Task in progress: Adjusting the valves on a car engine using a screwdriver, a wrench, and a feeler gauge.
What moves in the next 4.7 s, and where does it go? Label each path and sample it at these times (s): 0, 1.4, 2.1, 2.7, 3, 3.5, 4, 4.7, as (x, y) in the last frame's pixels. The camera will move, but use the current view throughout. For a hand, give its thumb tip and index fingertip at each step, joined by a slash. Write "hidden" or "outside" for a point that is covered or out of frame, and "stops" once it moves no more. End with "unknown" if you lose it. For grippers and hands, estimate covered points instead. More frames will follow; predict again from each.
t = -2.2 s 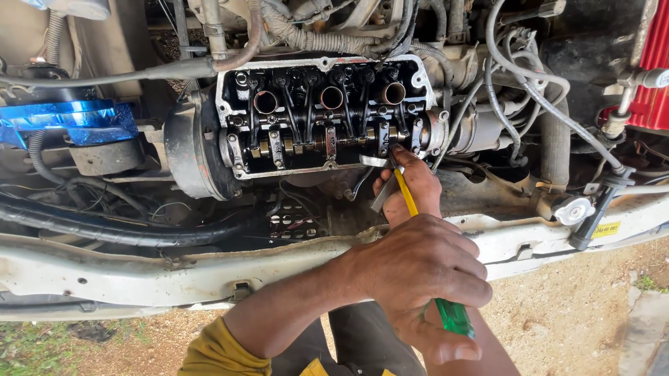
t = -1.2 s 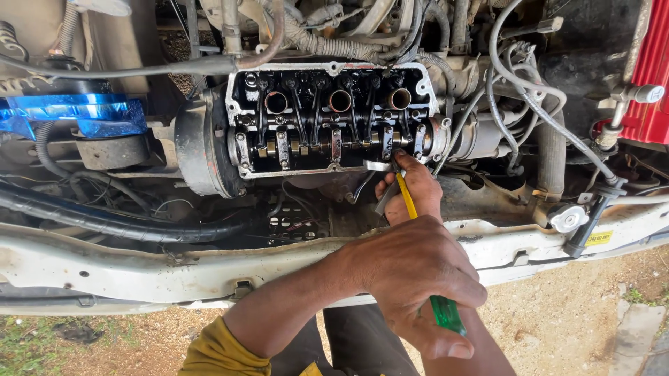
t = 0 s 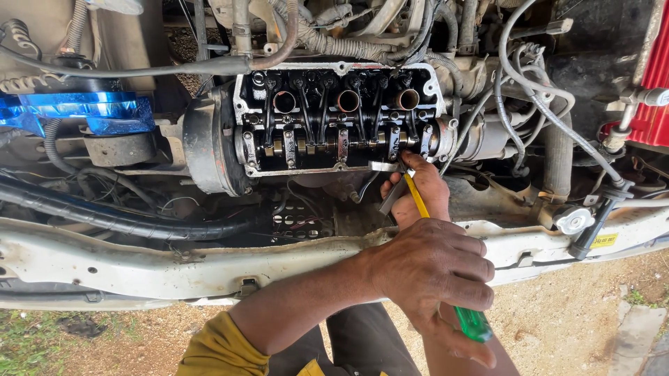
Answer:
screwdriver with green handle and yellow shaft: (450, 272) (289, 118) (294, 119) (338, 185) (436, 276) (448, 287) (451, 271) (449, 271)
metal feeler gauge: (395, 183) (388, 176) (390, 176) (405, 174) (394, 180) stops
left hand: (484, 364)/(469, 305) (203, 115)/(317, 139) (219, 121)/(328, 147) (280, 200)/(363, 211) outside/(479, 365) outside/(485, 343) (478, 356)/(466, 301) (476, 357)/(465, 306)

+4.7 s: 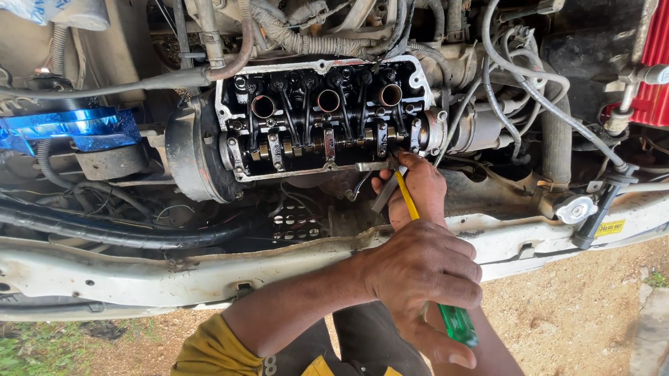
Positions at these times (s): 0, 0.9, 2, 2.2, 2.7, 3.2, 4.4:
screwdriver with green handle and yellow shaft: (439, 274) (422, 282) (300, 225) (294, 228) (258, 231) (240, 180) (221, 122)
metal feeler gauge: (389, 182) (384, 183) (371, 156) (373, 154) (379, 185) (402, 186) (396, 178)
left hand: (467, 363)/(457, 309) outside/(421, 317) (231, 262)/(325, 253) (226, 263)/(322, 254) (178, 248)/(295, 250) (87, 164)/(212, 209) (79, 112)/(218, 137)
right hand: (406, 154)/(400, 153) (397, 151)/(398, 156) (392, 145)/(391, 148) (395, 144)/(395, 147) (398, 144)/(398, 145) (418, 160)/(416, 159) (399, 184)/(393, 148)

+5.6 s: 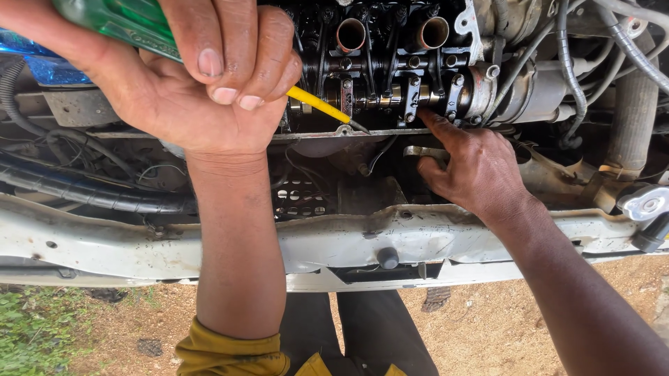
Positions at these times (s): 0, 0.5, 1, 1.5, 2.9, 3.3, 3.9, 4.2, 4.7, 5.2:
screwdriver with green handle and yellow shaft: (214, 57) (238, 68) (223, 90) hidden (443, 370) (436, 361) (432, 335) (468, 295) (472, 277) outside
long T-handle socket wrench: hidden hidden hidden hidden hidden hidden (496, 333) outside (542, 330) (507, 312)
left hand: (7, 39)/(211, 81) (42, 25)/(217, 95) (79, 81)/(231, 104) unknown
right hand: (432, 159)/(427, 107) (439, 161)/(445, 110) (624, 163)/(656, 128) (495, 100)/(500, 76) unknown

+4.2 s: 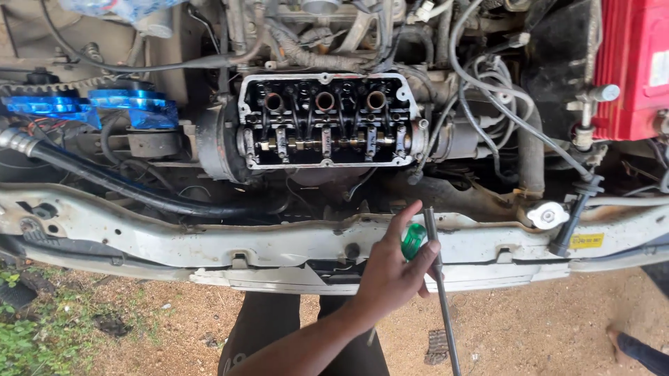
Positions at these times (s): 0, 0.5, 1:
screwdriver with green handle and yellow shaft: (406, 259) (413, 253) (399, 348)
long T-handle socket wrench: (442, 292) (468, 292) (424, 257)
left hand: (437, 246)/(421, 207) (439, 250)/(432, 238) (437, 358)/(442, 306)
right hand: (301, 109)/(302, 103) (325, 87)/(326, 83) (314, 110)/(317, 106)

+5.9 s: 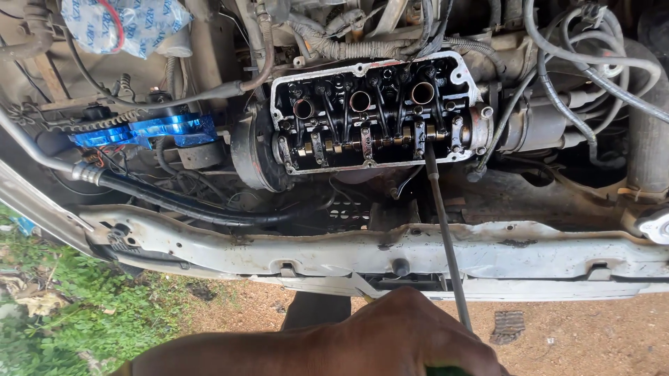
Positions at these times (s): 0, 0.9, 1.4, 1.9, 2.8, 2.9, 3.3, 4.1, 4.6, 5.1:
screwdriver with green handle and yellow shaft: hidden hidden outside (18, 349) (26, 327) (32, 329) (193, 294) (227, 265) (225, 262) (225, 260)
metal feeler gauge: hidden hidden hidden (68, 329) (372, 238) (362, 235) (401, 258) (440, 263) (415, 255) (394, 252)
long T-handle socket wrench: (446, 240) (236, 264) (147, 274) (32, 200) (63, 193) stops

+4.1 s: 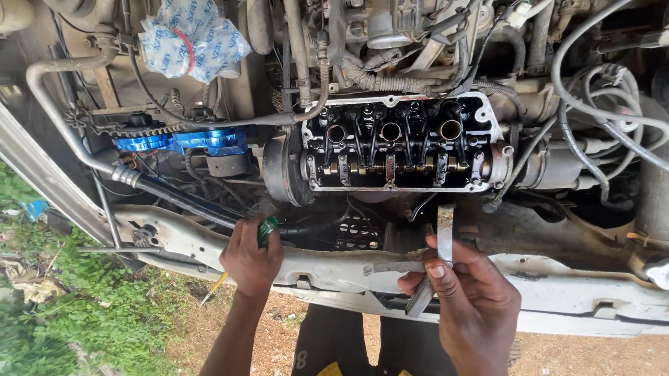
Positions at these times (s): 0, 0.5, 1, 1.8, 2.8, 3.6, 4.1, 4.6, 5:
screwdriver with green handle and yellow shaft: (243, 256) (241, 253) (241, 251) (243, 249) (258, 241) hidden hidden (267, 221) (254, 249)
metal feeler gauge: (437, 265) (415, 257) (396, 254) (414, 210) (402, 197) (423, 191) (431, 189) (423, 195) (439, 207)
right hand: (432, 267)/(435, 240) (413, 256)/(419, 232) (406, 238)/(392, 238) (429, 197)/(422, 194) (431, 181)/(426, 176) (454, 184)/(448, 180) (449, 187)/(446, 181) (441, 181)/(433, 177) (444, 190)/(437, 196)

